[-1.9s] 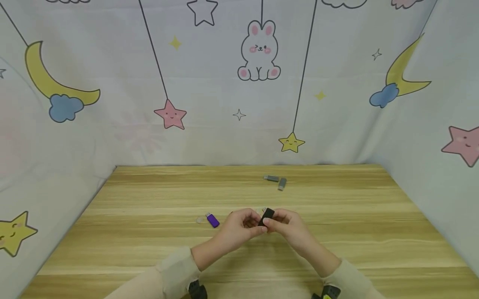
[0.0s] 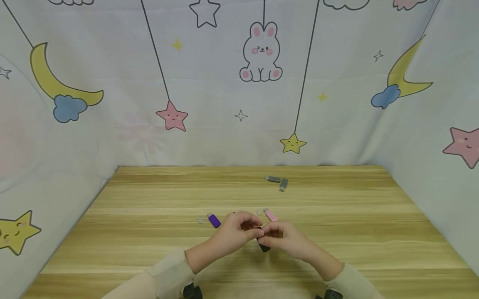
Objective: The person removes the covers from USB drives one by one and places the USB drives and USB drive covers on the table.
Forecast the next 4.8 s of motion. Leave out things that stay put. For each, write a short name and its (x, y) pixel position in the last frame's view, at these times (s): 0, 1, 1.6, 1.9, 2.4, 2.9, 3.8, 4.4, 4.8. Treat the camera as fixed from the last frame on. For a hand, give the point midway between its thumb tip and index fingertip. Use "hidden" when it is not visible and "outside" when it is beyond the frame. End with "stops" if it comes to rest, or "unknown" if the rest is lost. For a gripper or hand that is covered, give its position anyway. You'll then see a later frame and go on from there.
black USB drive: (264, 244) (270, 238) (271, 242) (271, 244) (271, 245) (272, 245) (278, 243) (290, 221) (297, 208)
black USB cover: (259, 228) (260, 238) (259, 242) (258, 244) (258, 245) (258, 246) (257, 239) (259, 217) (263, 202)
left hand: (259, 228) (261, 239) (261, 243) (260, 245) (260, 246) (262, 247) (259, 240) (260, 218) (265, 204)
right hand: (255, 236) (260, 240) (258, 244) (258, 245) (257, 248) (258, 249) (264, 243) (278, 221) (286, 209)

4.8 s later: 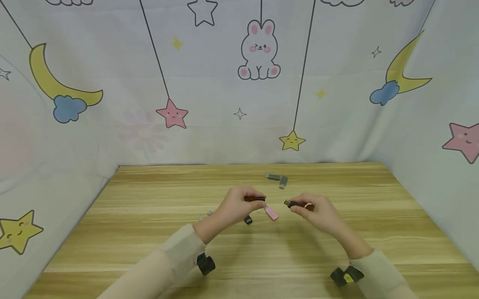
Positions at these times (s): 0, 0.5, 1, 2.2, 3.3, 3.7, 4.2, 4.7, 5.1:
black USB drive: (295, 204) (298, 194) (300, 197) (301, 208) (299, 213) stops
black USB cover: (261, 199) (269, 186) (277, 185) (284, 200) (286, 208) stops
left hand: (262, 201) (270, 188) (277, 187) (280, 199) (281, 206) (281, 206) (281, 206) (281, 205) (281, 200)
right hand: (284, 205) (290, 194) (293, 193) (294, 204) (292, 209) (291, 209) (291, 209) (292, 209) (291, 204)

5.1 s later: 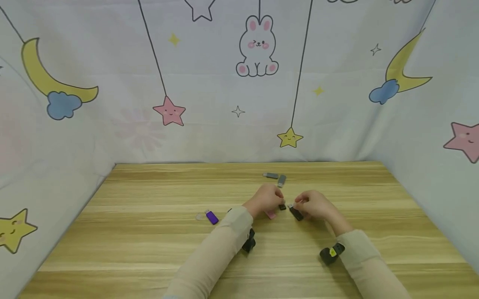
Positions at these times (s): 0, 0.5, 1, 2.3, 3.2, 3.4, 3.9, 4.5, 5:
gray USB drive: (281, 179) (281, 179) (281, 179) (282, 180) (283, 185) (283, 185) (283, 185) (281, 186) (277, 202)
clear USB cover: (280, 185) (280, 185) (280, 185) hidden (278, 188) (278, 188) (276, 187) (274, 186) (269, 204)
left hand: (279, 199) (277, 182) (275, 178) (277, 188) (274, 189) (273, 189) (271, 189) (269, 188) (266, 205)
right hand: (289, 203) (285, 182) (281, 173) (278, 178) (276, 185) (276, 187) (275, 187) (271, 188) (267, 204)

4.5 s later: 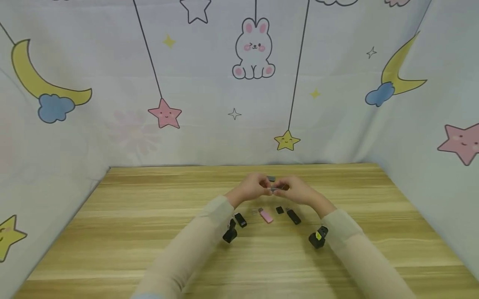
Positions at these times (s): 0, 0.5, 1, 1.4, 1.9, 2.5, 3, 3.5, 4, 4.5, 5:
gray USB drive: (278, 189) (274, 205) (266, 227) (261, 246) (260, 252) (258, 256) (257, 257) (257, 257) (256, 250) (250, 244) (243, 239)
clear USB cover: (271, 189) (266, 207) (256, 228) (249, 247) (247, 253) (246, 257) (245, 258) (244, 258) (236, 248) (228, 242) (226, 240)
left hand: (267, 191) (263, 208) (254, 230) (248, 248) (246, 255) (245, 259) (245, 260) (244, 260) (235, 248) (228, 242) (224, 240)
right hand: (268, 190) (264, 207) (254, 230) (248, 249) (245, 255) (244, 259) (244, 260) (244, 259) (245, 251) (242, 244) (237, 238)

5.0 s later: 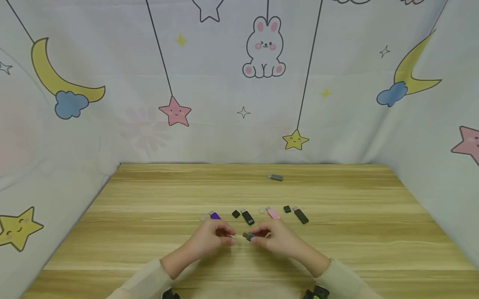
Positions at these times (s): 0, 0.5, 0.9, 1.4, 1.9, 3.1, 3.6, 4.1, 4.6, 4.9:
left hand: (232, 237) (231, 240) (234, 241) (234, 240) (235, 240) (235, 240) (235, 239) (237, 216) (248, 187) (251, 176)
right hand: (245, 236) (243, 236) (243, 239) (242, 239) (241, 240) (243, 241) (243, 241) (253, 219) (264, 193) (269, 184)

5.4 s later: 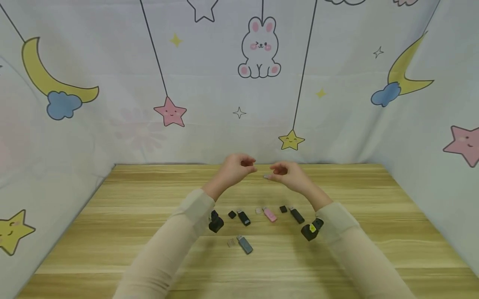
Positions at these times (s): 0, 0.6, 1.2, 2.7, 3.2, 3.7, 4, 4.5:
left hand: (253, 165) (257, 162) (259, 164) (263, 172) (263, 175) (262, 177) (263, 177) (261, 182)

